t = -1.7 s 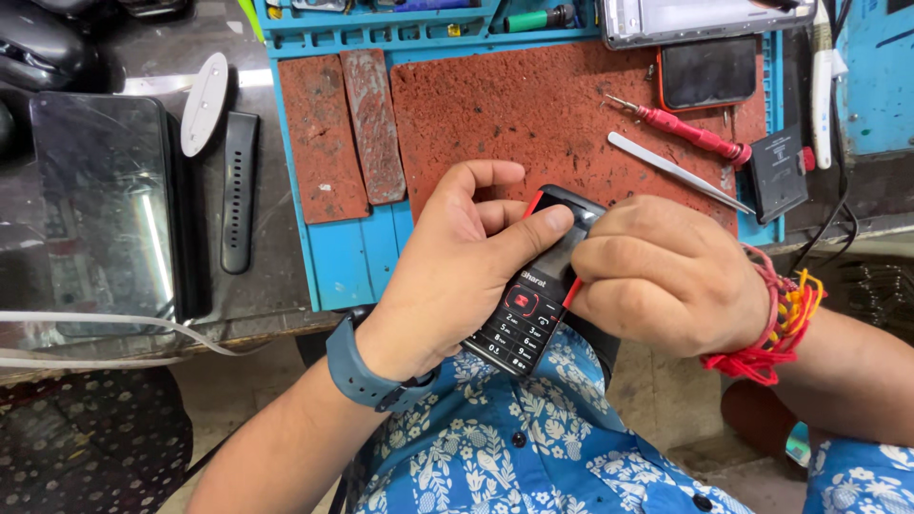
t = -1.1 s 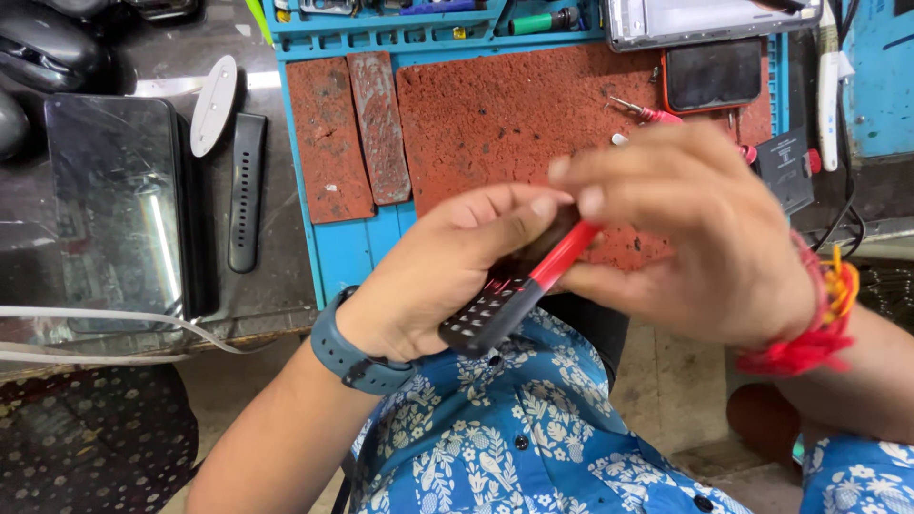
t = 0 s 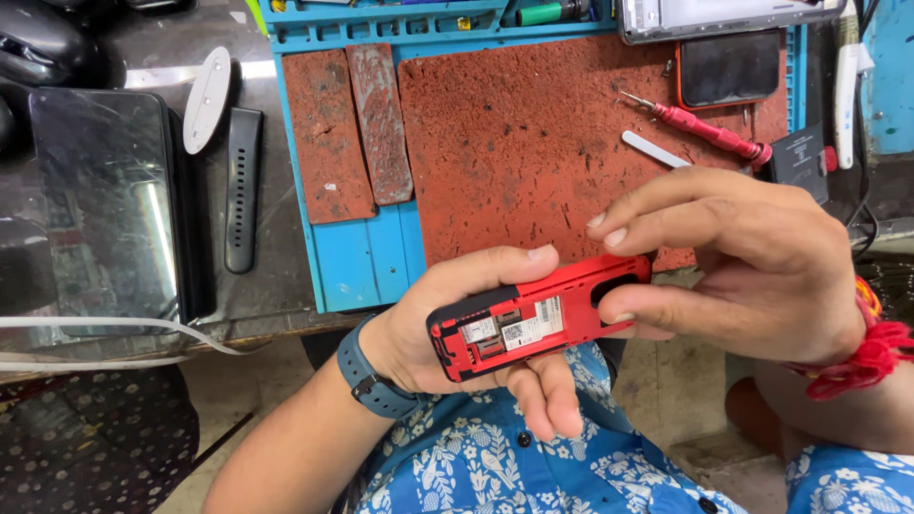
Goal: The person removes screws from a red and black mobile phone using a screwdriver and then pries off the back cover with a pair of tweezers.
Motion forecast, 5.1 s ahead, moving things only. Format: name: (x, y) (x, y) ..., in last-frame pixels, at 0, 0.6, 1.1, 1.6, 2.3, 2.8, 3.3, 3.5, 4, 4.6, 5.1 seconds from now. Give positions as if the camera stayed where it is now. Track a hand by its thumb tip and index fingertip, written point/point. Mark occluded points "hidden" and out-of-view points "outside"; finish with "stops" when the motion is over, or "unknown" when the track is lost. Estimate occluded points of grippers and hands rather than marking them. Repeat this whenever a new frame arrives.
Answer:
red and black keypad phone: (540, 314) (556, 338) (535, 272) (545, 298) (517, 321) (534, 323) (537, 275) (608, 227) (573, 166) (566, 221) (577, 224)
left hand: (535, 249)/(590, 354) (550, 309)/(607, 243) (579, 331)/(556, 194) (551, 310)/(595, 264) (497, 239)/(587, 317) (530, 261)/(590, 265) (480, 205)/(583, 239) (407, 158)/(522, 170) (435, 171)/(507, 142) (465, 179)/(537, 190) (502, 216)/(559, 205)
right hand: (611, 307)/(619, 237) (647, 332)/(682, 242) (624, 293)/(686, 238) (618, 287)/(630, 227) (641, 282)/(618, 228) (619, 287)/(611, 231) (632, 241)/(619, 210) (726, 195)/(685, 164) (681, 127)/(648, 94) (677, 181)/(608, 149) (631, 138)/(622, 201)

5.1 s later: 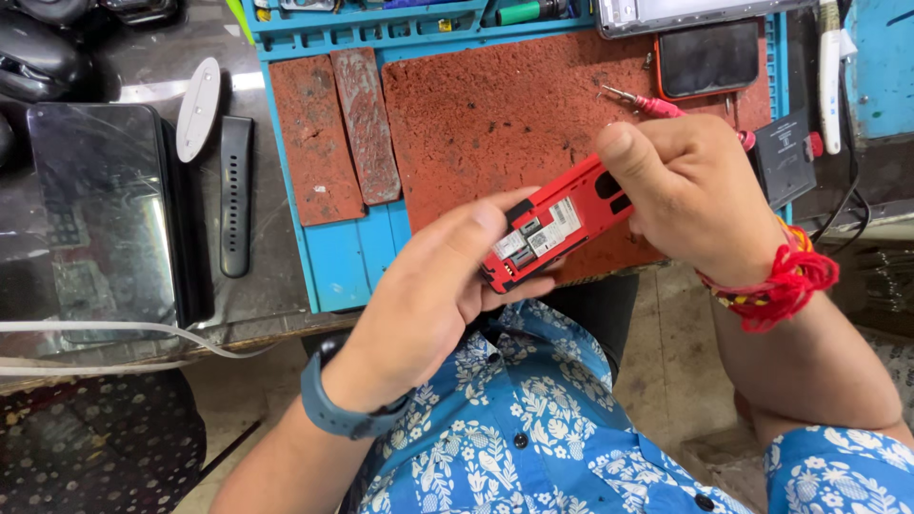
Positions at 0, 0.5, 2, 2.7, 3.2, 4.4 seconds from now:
red and black keypad phone: (563, 220) (558, 240) (538, 263) (565, 199) (550, 227) (554, 255)
left hand: (486, 214)/(544, 202) (539, 258)/(544, 225) (496, 247)/(540, 225) (555, 279)/(540, 194) (495, 271)/(515, 224) (523, 301)/(531, 259)
right hand: (610, 133)/(608, 196) (607, 169)/(643, 220) (590, 262)/(632, 197) (563, 281)/(571, 164) (581, 235)/(602, 211) (560, 253)/(630, 252)

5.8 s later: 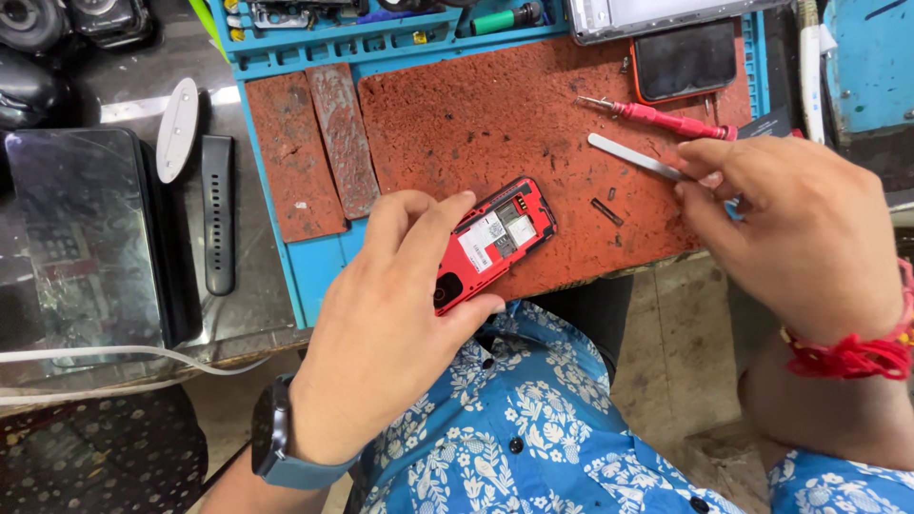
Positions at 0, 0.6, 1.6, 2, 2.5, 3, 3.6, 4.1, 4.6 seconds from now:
silver metal tweezers: (661, 168) (736, 164) (623, 216) (597, 129) (614, 233) (618, 136) (587, 98) (601, 100) (652, 177)
left hand: (490, 305)/(462, 200) (486, 312)/(465, 217) (475, 308)/(457, 216) (472, 310)/(456, 219) (467, 307)/(445, 212) (463, 307)/(446, 215) (464, 310)/(445, 198) (462, 318)/(461, 203) (465, 315)/(458, 195)
right hand: (687, 186)/(683, 150) (658, 197)/(742, 142) (553, 213)/(612, 221) (561, 162)/(605, 114) (541, 223)/(599, 224) (556, 184)/(595, 143) (559, 158)/(575, 109) (577, 161)/(590, 114) (579, 211)/(633, 176)

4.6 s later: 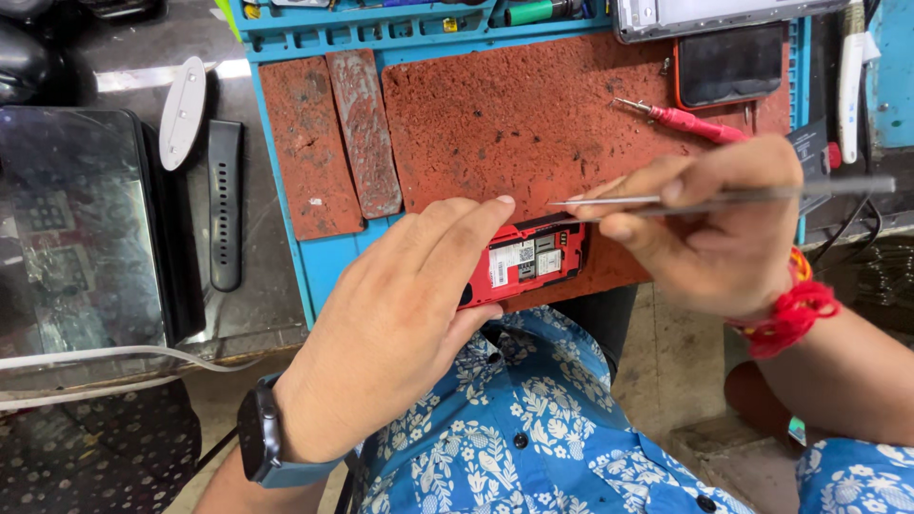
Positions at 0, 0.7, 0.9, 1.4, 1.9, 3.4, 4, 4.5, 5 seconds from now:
red and black keypad phone: (514, 261) (517, 266) (523, 266) (511, 263) (525, 236) (598, 240) (587, 228) (579, 228) (578, 229)
silver metal tweezers: (721, 197) (710, 187) (689, 167) (764, 146) (783, 255) (809, 359) (688, 351) (679, 347) (811, 266)
left hand: (493, 325)/(501, 199) (489, 312)/(524, 220) (485, 299)/(526, 216) (497, 322)/(503, 220) (523, 293)/(503, 190) (619, 241)/(567, 230) (609, 231)/(558, 230) (606, 228)/(546, 226) (602, 226)/(541, 228)
right hand: (621, 221)/(688, 189) (609, 216)/(674, 178) (620, 204)/(682, 154) (681, 159)/(752, 122) (666, 249)/(744, 222) (697, 300)/(804, 303) (612, 284)/(658, 329) (603, 271)/(649, 318) (714, 232)/(779, 230)

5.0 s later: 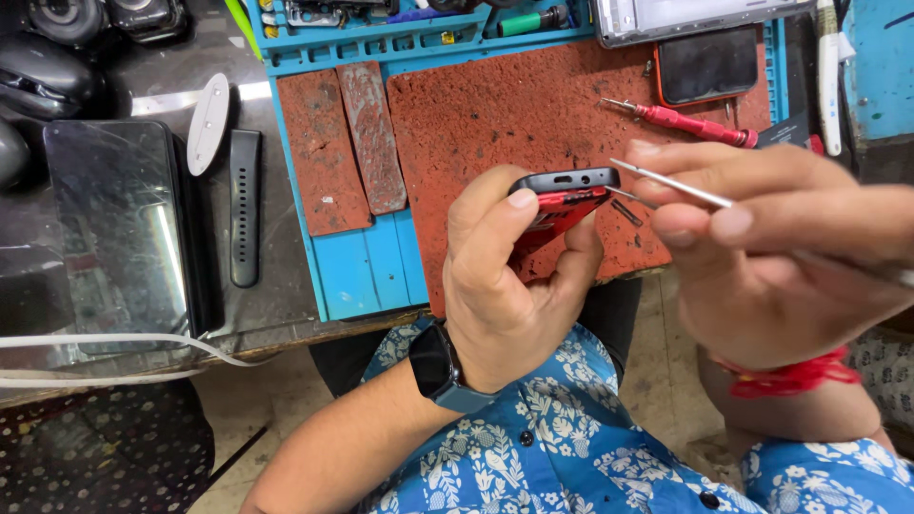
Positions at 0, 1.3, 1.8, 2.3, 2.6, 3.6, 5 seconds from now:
red and black keypad phone: (557, 208) (528, 219) (523, 226) (523, 233) (524, 239) (516, 257) (514, 254)
silver metal tweezers: (764, 228) (765, 240) (707, 326) (657, 348) (741, 319) (747, 243) (655, 317)
left hand: (585, 211)/(517, 200) (591, 209)/(499, 206) (585, 220)/(493, 217) (579, 233)/(494, 229) (581, 232)/(490, 235) (582, 245)/(516, 242) (474, 243)/(443, 243)
right hand: (679, 205)/(733, 198) (671, 230)/(725, 205) (614, 273)/(691, 273) (574, 289)/(625, 292) (630, 275)/(698, 260) (632, 244)/(681, 216) (573, 273)/(613, 266)

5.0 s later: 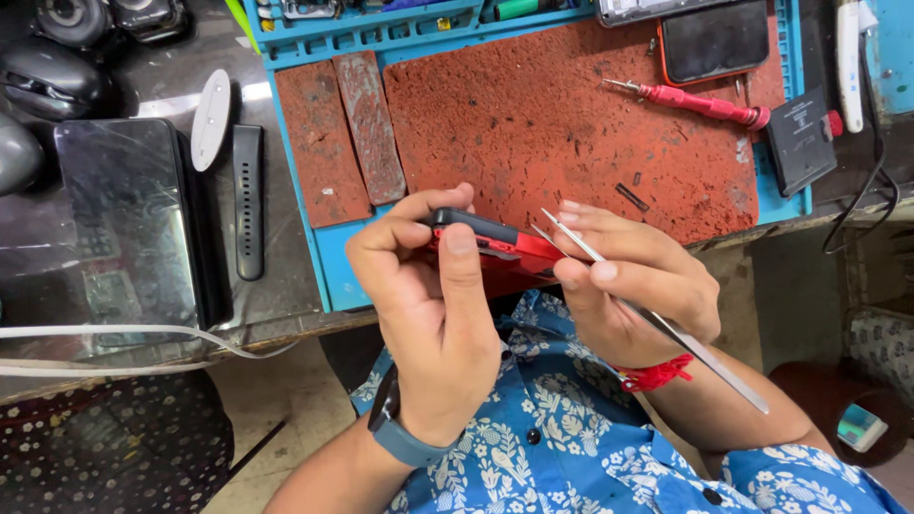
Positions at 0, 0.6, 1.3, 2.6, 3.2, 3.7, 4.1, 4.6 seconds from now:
red and black keypad phone: (503, 248) (500, 247) (499, 248) (495, 247) (496, 250) (496, 249) (482, 191) (511, 173)
silver metal tweezers: (650, 311) (635, 340) (646, 315) (641, 317) (641, 299) (651, 294) (767, 267) (610, 115)
left hand: (460, 238)/(431, 239) (453, 228)/(427, 236) (464, 235)/(433, 248) (455, 230)/(428, 242) (460, 238)/(432, 250) (457, 235)/(432, 243) (428, 183)/(397, 177) (511, 218)/(465, 125)
right hand: (565, 267)/(605, 259) (564, 290)/(601, 289) (561, 266)/(595, 262) (568, 279)/(596, 277) (555, 269)/(583, 263) (565, 268)/(590, 257) (659, 209)/(658, 202) (593, 128)/(607, 81)

